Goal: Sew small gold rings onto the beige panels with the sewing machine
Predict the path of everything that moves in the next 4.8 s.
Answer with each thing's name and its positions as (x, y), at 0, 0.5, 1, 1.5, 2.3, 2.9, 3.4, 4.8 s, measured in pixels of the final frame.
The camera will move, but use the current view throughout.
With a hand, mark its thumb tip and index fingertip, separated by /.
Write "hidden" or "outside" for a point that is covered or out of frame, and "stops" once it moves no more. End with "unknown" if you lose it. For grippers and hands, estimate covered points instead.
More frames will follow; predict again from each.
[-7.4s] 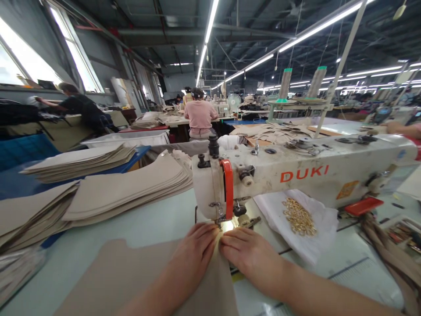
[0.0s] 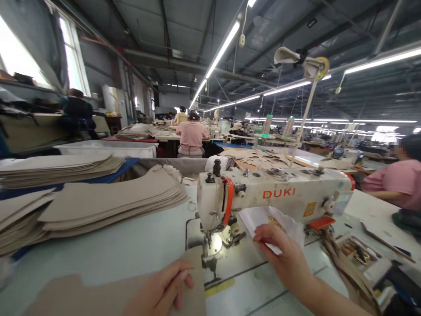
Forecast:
beige fabric panel: (118, 300) outside stops
small gold ring: (254, 239) (206, 264) (195, 273) (194, 273) (193, 270) (195, 280) (196, 270) (189, 282)
small beige fabric tab: (184, 275) (187, 279) (190, 274) (191, 273) (189, 271) (193, 278) (190, 271) (193, 282)
left hand: (185, 273)/(191, 286) (184, 279)/(193, 289) (185, 275)/(191, 286) (189, 273)/(195, 283) (186, 270)/(187, 284) (192, 277)/(192, 274) (195, 270)/(193, 271) (189, 285)/(183, 286)
right hand: (261, 242)/(257, 239) (211, 270)/(208, 261) (200, 274)/(201, 267) (192, 274)/(197, 271) (193, 269)/(198, 272) (195, 280)/(198, 282) (195, 269)/(199, 270) (198, 284)/(200, 288)

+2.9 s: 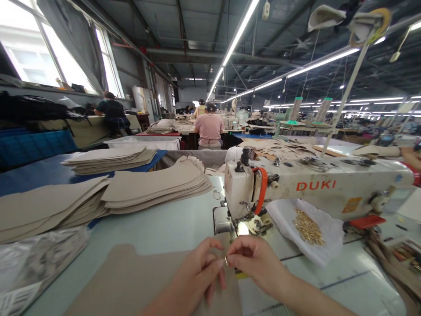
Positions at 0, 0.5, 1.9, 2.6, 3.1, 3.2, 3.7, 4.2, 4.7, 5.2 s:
beige fabric panel: (155, 286) (155, 286) (155, 286) (155, 286) (155, 286) (155, 286) (155, 286) (154, 301) (156, 300) (156, 294)
small gold ring: (226, 261) (227, 253) (221, 262) (220, 258) (223, 262) (223, 259) (224, 252) hidden hidden hidden
small beige fabric tab: (224, 259) (221, 252) (225, 262) (225, 258) (228, 263) (229, 260) (230, 251) (232, 246) stops
left hand: (223, 258)/(223, 255) (227, 252)/(223, 252) (221, 264)/(216, 265) (220, 260)/(219, 261) (219, 262)/(222, 257) (218, 263)/(222, 248) (222, 270)/(226, 253) (229, 253)/(233, 264) stops
right hand: (227, 261)/(230, 263) (226, 252)/(229, 252) (230, 265)/(232, 269) (230, 264)/(229, 262) (235, 267)/(235, 271) (237, 265)/(237, 265) (233, 255)/(237, 258) (234, 252)/(238, 255) (255, 294)/(251, 295) (237, 285)/(239, 284)

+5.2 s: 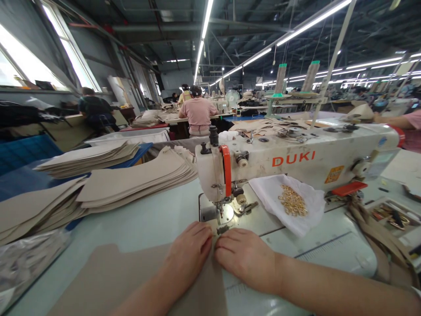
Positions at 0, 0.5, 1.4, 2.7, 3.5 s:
beige fabric panel: (141, 283) (140, 282) (140, 283) (162, 250) (159, 252)
small beige fabric tab: (214, 229) (214, 229) (215, 232) (221, 210) hidden
left hand: (211, 236)/(213, 244) (213, 234)/(215, 243) (213, 235)/(218, 241) (217, 216)/(224, 215) (215, 229)/(222, 219)
right hand: (218, 264)/(220, 263) (217, 268)/(218, 267) (220, 259)/(216, 253) (224, 232)/(220, 227) (224, 242)/(228, 242)

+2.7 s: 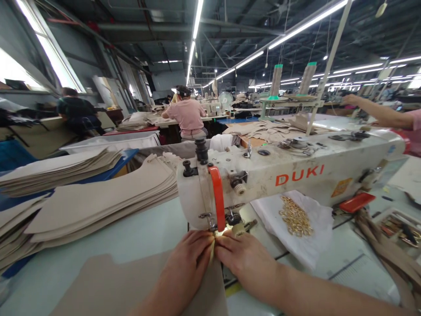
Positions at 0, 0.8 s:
beige fabric panel: (141, 290) (136, 299)
left hand: (210, 245)/(218, 243) (208, 261)/(216, 245)
right hand: (219, 263)/(214, 257) (219, 279)/(224, 278)

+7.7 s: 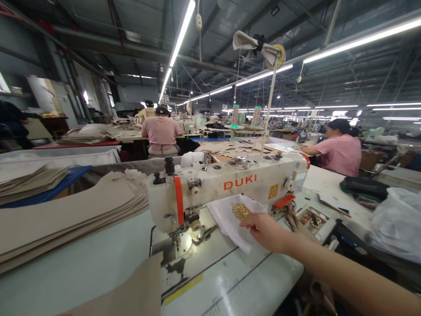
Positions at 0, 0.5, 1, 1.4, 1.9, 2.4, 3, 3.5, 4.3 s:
small gold ring: hidden hidden (213, 239) (153, 279) (153, 284) (154, 291) (149, 289) (140, 311) (146, 293)
small beige fabric tab: hidden hidden (148, 285) (147, 287) (151, 286) (150, 290) (140, 292) (146, 305) (150, 292)
right hand: (252, 229)/(241, 234) (236, 216)/(233, 220) (207, 248)/(206, 247) (146, 287)/(148, 285) (157, 287)/(149, 295) (155, 290)/(153, 292) (146, 289)/(156, 284) outside/(147, 302) (154, 296)/(159, 298)

